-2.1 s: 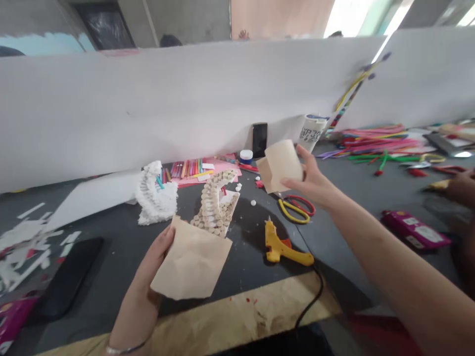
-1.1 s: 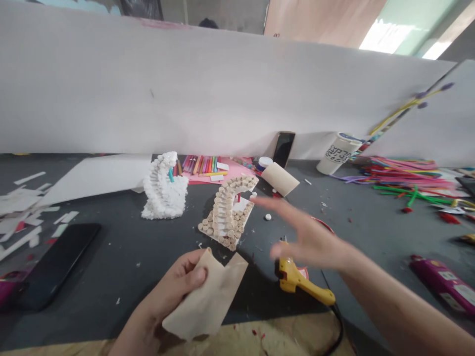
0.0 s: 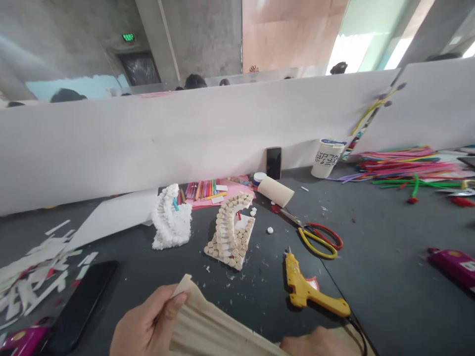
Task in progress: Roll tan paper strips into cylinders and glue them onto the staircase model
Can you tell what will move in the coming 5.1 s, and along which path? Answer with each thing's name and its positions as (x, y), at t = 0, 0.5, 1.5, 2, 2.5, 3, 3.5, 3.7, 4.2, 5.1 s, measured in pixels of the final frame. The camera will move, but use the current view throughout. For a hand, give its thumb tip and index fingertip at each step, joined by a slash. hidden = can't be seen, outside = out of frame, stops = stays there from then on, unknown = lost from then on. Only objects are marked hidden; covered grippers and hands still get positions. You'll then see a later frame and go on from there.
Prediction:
tan paper sheet: (267, 341) (281, 315) (252, 316) (250, 316) (253, 334) (238, 274) (244, 280) (248, 281) (251, 273) (251, 274)
tan paper sheet: (184, 314) (174, 290) (177, 288) (177, 288) (174, 284) stops

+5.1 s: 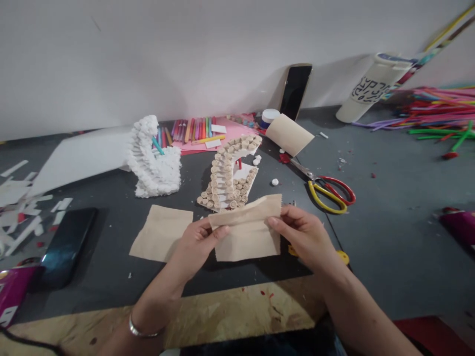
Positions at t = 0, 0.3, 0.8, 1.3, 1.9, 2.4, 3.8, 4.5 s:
tan paper sheet: (246, 229) (251, 240) (250, 238) (249, 234) (256, 248) (266, 259) (272, 233) (263, 269)
left hand: (231, 227)/(234, 221) (228, 229)/(228, 234) (222, 233)/(226, 241) (223, 225)/(231, 213) (238, 235)/(235, 214) (236, 235)/(240, 220) (242, 237)/(243, 256) (262, 266)/(258, 269)
right hand: (269, 219)/(266, 219) (277, 221)/(269, 223) (286, 219)/(275, 227) (272, 219)/(276, 215) (287, 216)/(275, 210) (258, 240)/(272, 250) (273, 218)/(278, 228) (256, 237)/(253, 224)

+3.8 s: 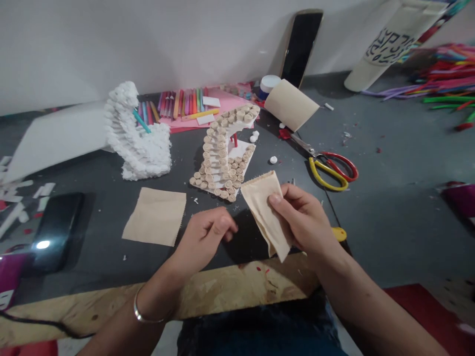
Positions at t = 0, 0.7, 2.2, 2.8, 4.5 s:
tan paper sheet: (267, 213) (257, 248) (253, 241) (226, 209) (201, 187)
red and yellow handled scissors: (323, 161) (323, 161) (323, 161) (313, 158) (276, 271)
left hand: (234, 217)/(236, 236) (256, 245)/(253, 248) (257, 232)/(249, 246) (226, 201)/(232, 199) (196, 189)/(201, 193)
right hand: (268, 197)/(273, 207) (250, 216)/(247, 204) (259, 200)/(259, 192) (325, 175)/(313, 172) (272, 267)/(254, 278)

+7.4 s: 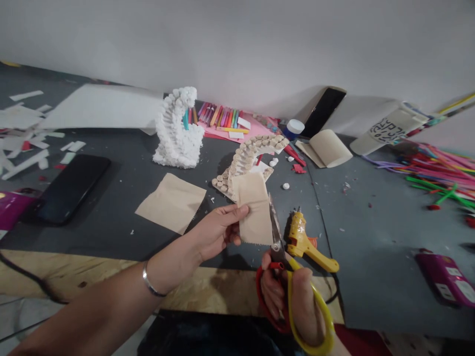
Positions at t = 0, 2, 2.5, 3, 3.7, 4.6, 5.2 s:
tan paper sheet: (253, 209) (258, 228) (260, 229) (259, 226) (259, 224) (264, 226) (264, 226)
tan paper sheet: (171, 203) (171, 203) (171, 203) (171, 203) (171, 203) (187, 208) (191, 205)
red and yellow handled scissors: hidden hidden (294, 254) (331, 240) hidden (359, 223) (359, 223)
left hand: (252, 208)/(253, 216) (262, 223)/(262, 229) (264, 227)/(265, 231) (263, 222)/(263, 225) (263, 221)/(263, 221) (199, 191)/(194, 188) (195, 190)/(187, 186)

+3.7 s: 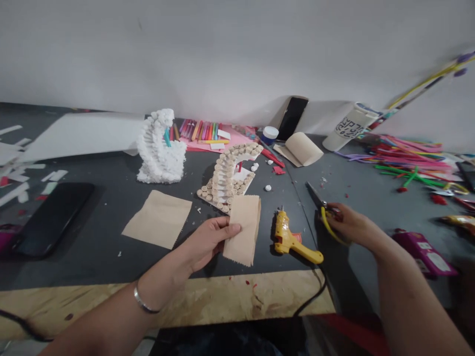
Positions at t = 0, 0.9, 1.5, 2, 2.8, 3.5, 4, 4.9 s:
tan paper sheet: (159, 219) (174, 224) (177, 220) (244, 250) (247, 260) (249, 254) (246, 256) (251, 275)
left hand: (244, 226)/(247, 225) (183, 206)/(180, 203) (177, 206)/(171, 203) (233, 240)/(227, 228) (221, 242)/(232, 243) (221, 247)/(231, 255) (227, 241)/(232, 244) (239, 254)/(244, 235)

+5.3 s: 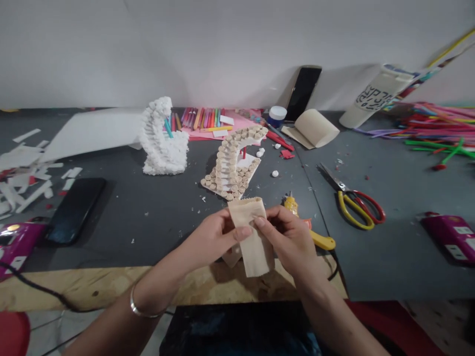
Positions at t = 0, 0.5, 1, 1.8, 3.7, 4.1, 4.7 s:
tan paper sheet: (252, 235) (253, 246) (251, 244) (245, 228) (231, 210) (232, 208) (222, 202)
red and yellow handled scissors: (351, 199) (351, 199) (351, 199) (351, 199) hidden hidden (288, 272)
left hand: (252, 225)/(250, 219) (260, 238)/(259, 233) (255, 235)/(254, 232) (251, 224)/(249, 223) (225, 195)/(224, 199) (225, 194)/(223, 200) (223, 192)/(218, 203)
right hand: (256, 218)/(258, 224) (249, 219)/(256, 226) (249, 222)/(255, 227) (250, 228)/(252, 231) unknown

